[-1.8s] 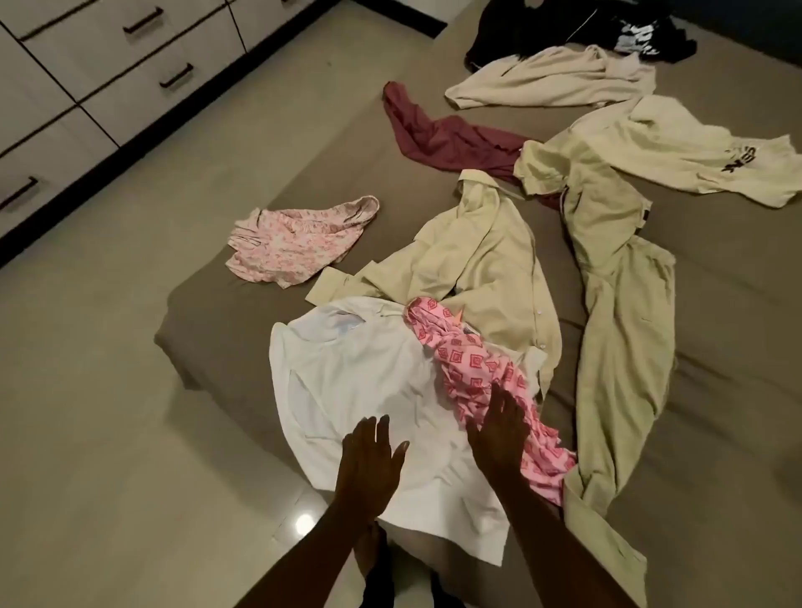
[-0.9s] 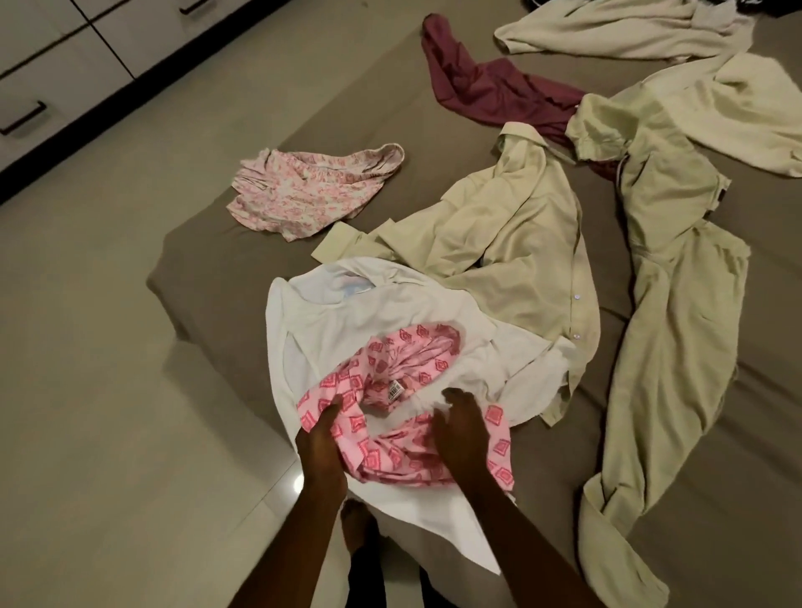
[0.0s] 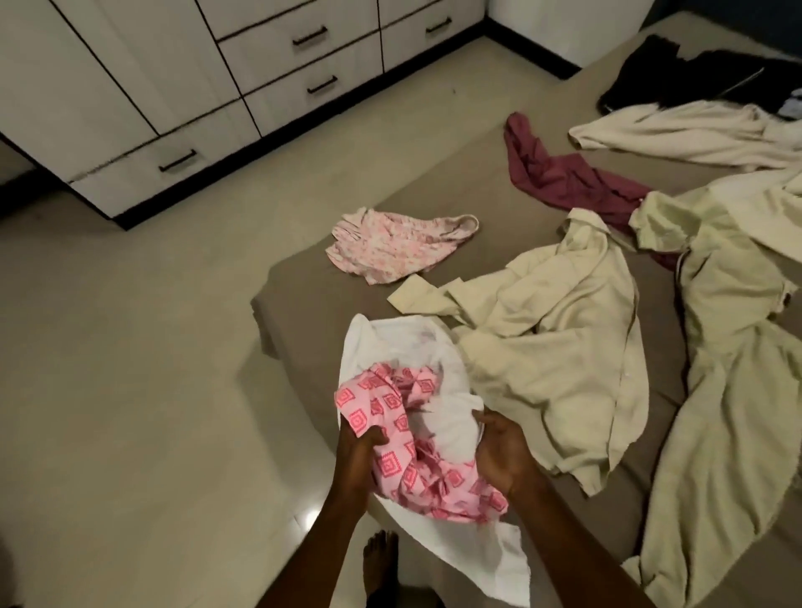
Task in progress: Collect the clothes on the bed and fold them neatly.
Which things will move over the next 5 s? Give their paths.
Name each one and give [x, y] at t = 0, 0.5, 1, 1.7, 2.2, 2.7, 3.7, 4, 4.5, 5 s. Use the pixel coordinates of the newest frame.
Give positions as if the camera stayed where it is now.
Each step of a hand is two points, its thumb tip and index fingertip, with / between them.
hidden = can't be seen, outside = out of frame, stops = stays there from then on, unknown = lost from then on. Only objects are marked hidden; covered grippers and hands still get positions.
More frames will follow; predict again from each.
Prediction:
pink square-patterned garment: [401, 445] [306, 380] [165, 276] [120, 116] [194, 44] [305, 4] [545, 16] [587, 43] [626, 100] [661, 145]
white shirt: [445, 407] [179, 380] outside outside outside outside outside outside [671, 16] [720, 91]
left hand: [388, 444]/[376, 405] [275, 380]/[258, 349] [26, 228]/[49, 195] [4, 16]/outside outside outside outside outside outside outside
right hand: [469, 419]/[452, 399] [345, 361]/[332, 331] [50, 133]/[124, 136] outside outside outside outside outside outside outside

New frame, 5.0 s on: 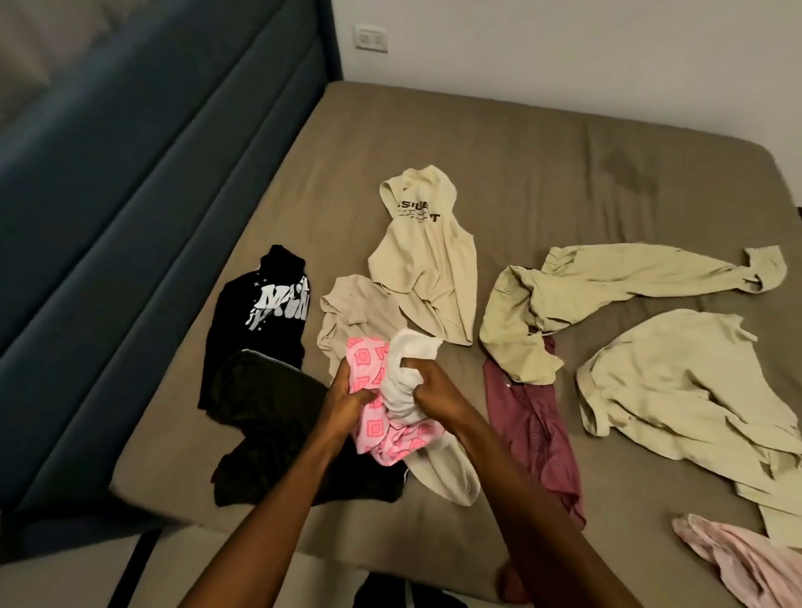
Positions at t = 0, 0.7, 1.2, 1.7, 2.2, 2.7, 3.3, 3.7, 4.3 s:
pink square-patterned garment: [375, 404] [331, 385] stops
white shirt: [407, 372] [387, 365] [376, 386] [376, 386] [376, 386] [376, 386] [376, 386] [376, 386] hidden
pale pink floral garment: [746, 560] [746, 560] [746, 560] [746, 560] [773, 560] [637, 399] [598, 399] [550, 392] [361, 363]
beige button-up shirt: [695, 395] [695, 395] [695, 395] [695, 395] [695, 395] [695, 395] [701, 420] [651, 430] [407, 351]
left hand: [378, 394]/[368, 356] [400, 386]/[400, 361] [567, 437]/[575, 429] [698, 515]/[694, 498] [709, 555]/[691, 521] [640, 419]/[634, 402] [606, 426]/[593, 423] [560, 423]/[531, 411] [388, 384]/[386, 384]
right hand: [414, 394]/[397, 386] [456, 415]/[449, 402] [642, 486]/[633, 473] [719, 589]/[750, 571] [769, 533]/[760, 537] [699, 433]/[717, 414] [672, 423]/[665, 423] [677, 435]/[660, 424] [429, 363]/[406, 335]

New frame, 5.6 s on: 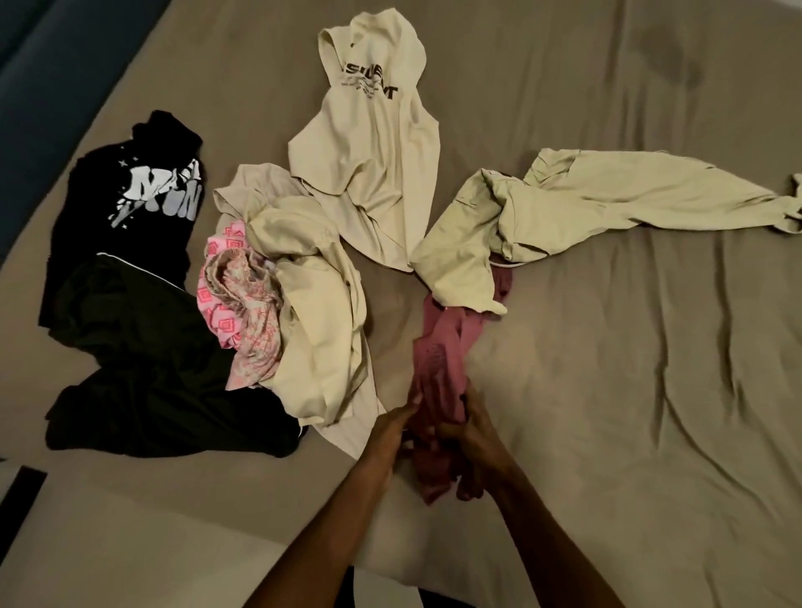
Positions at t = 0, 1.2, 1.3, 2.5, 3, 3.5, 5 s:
maroon garment: [442, 389] [286, 309] [283, 305] [284, 331] [284, 331] [284, 331] hidden
light green jogger pants: [564, 207] [564, 207] [553, 207] [487, 329] [410, 258] [244, 106] [378, 243]
dark green garment with white piping: [150, 370] [150, 370] [150, 370] [150, 370] [150, 370] [150, 370] [173, 390]
left hand: [421, 398]/[432, 412] [315, 311]/[306, 268] [348, 299]/[353, 267] [443, 297]/[471, 301] unknown
right hand: [426, 432]/[439, 382] [357, 322]/[385, 292] [400, 314]/[427, 294] [506, 300]/[480, 311] unknown

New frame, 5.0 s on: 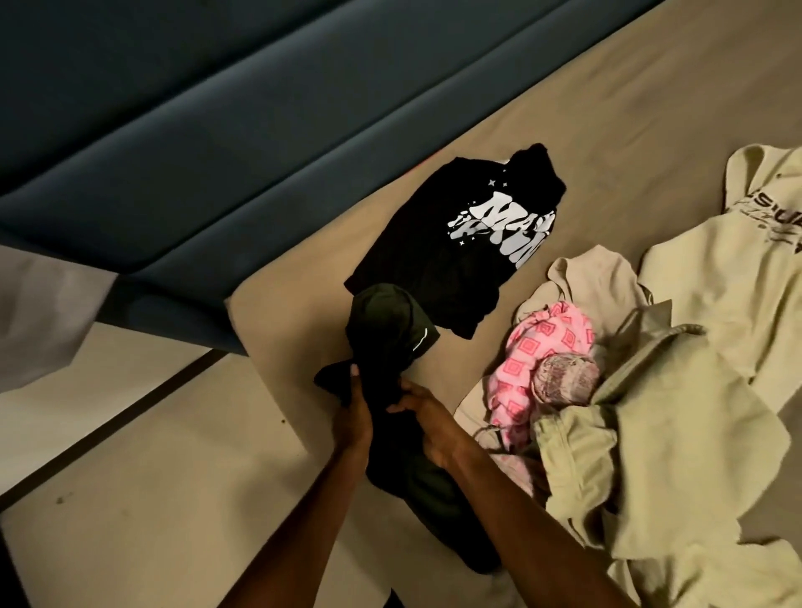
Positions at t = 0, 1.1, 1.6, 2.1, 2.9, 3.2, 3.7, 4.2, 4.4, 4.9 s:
dark green garment with white piping: [395, 401] [415, 402] [514, 464] outside hidden hidden hidden hidden hidden hidden
black graphic T-shirt: [464, 238] [465, 282] [567, 307] outside [647, 457] [667, 443] [755, 487] stops
off-white tank top: [739, 276] [739, 276] [739, 276] [739, 276] [739, 276] [727, 286] [790, 316] [761, 469] [614, 492] [615, 484]
left hand: [364, 364]/[370, 389] [382, 375]/[393, 381] [531, 369]/[515, 347] [766, 503]/[748, 463] [710, 401]/[683, 362] [698, 399]/[673, 367] [793, 388]/[742, 307] outside outside/[572, 515] outside/[644, 557]
right hand: [388, 418]/[374, 393] [442, 355]/[430, 332] outside/[677, 319] outside [733, 400]/[751, 405] [725, 391]/[770, 398] outside unknown

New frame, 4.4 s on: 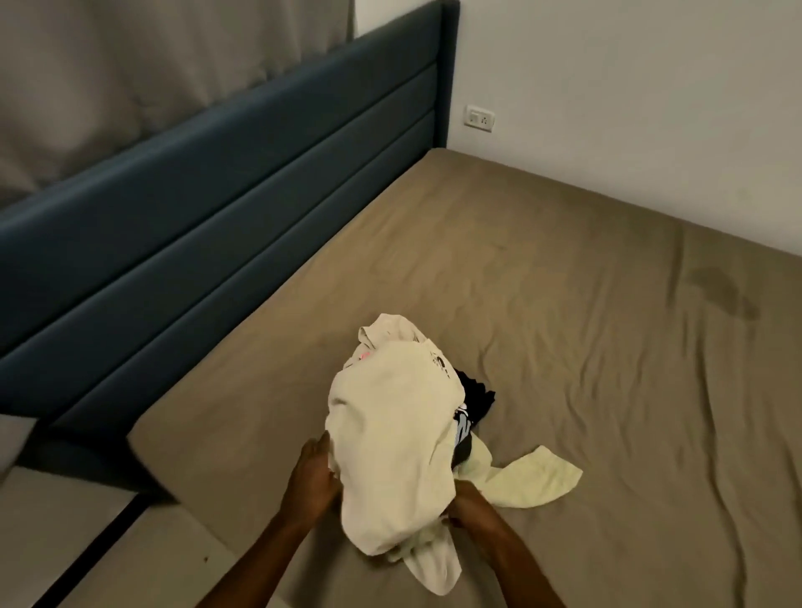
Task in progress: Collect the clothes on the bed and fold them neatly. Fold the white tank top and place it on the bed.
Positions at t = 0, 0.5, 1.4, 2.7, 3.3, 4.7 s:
off-white tank top: [395, 439] [401, 436] [390, 424] [542, 512] outside outside
left hand: [341, 465]/[329, 436] [375, 477]/[373, 444] [413, 379]/[417, 383] [625, 462]/[587, 448] outside outside
right hand: [435, 501]/[429, 499] [441, 487]/[435, 479] [437, 414]/[426, 408] [678, 524]/[684, 465] outside outside

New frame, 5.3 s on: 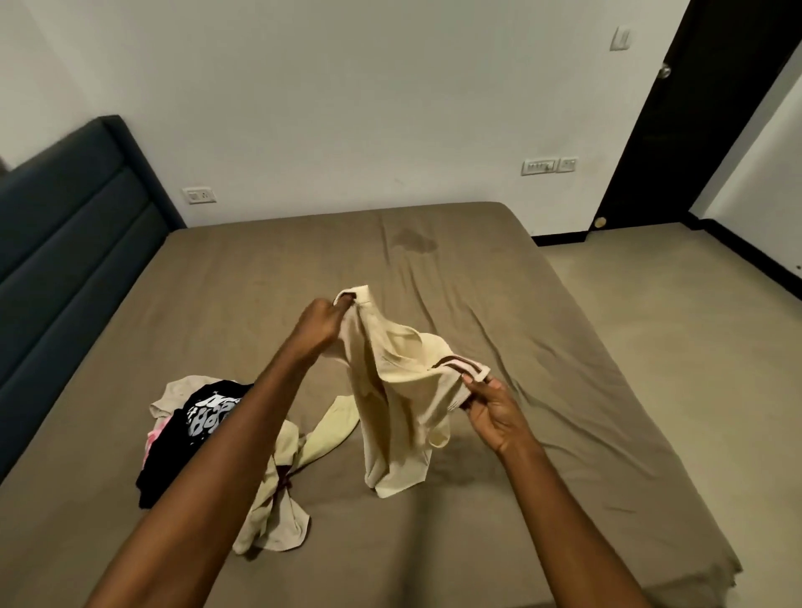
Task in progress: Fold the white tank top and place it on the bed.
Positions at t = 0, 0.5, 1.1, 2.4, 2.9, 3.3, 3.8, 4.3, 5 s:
off-white tank top: [401, 389] [406, 393] [429, 343] [440, 367] [435, 401] [438, 400] [439, 406] [438, 402] [436, 388]
left hand: [351, 294]/[343, 323] [297, 364]/[299, 363] [312, 267]/[323, 266] [358, 284]/[351, 280] [383, 469]/[375, 465] [395, 493]/[391, 479] [369, 504]/[366, 492] [365, 497]/[361, 487] [353, 468]/[357, 458]
right hand: [458, 383]/[450, 366] [496, 345]/[491, 333] [567, 275]/[576, 267] [496, 258]/[509, 256] [531, 469]/[535, 458] [512, 462]/[517, 463] [544, 475]/[540, 460] [539, 475]/[538, 461] [542, 455]/[540, 445]

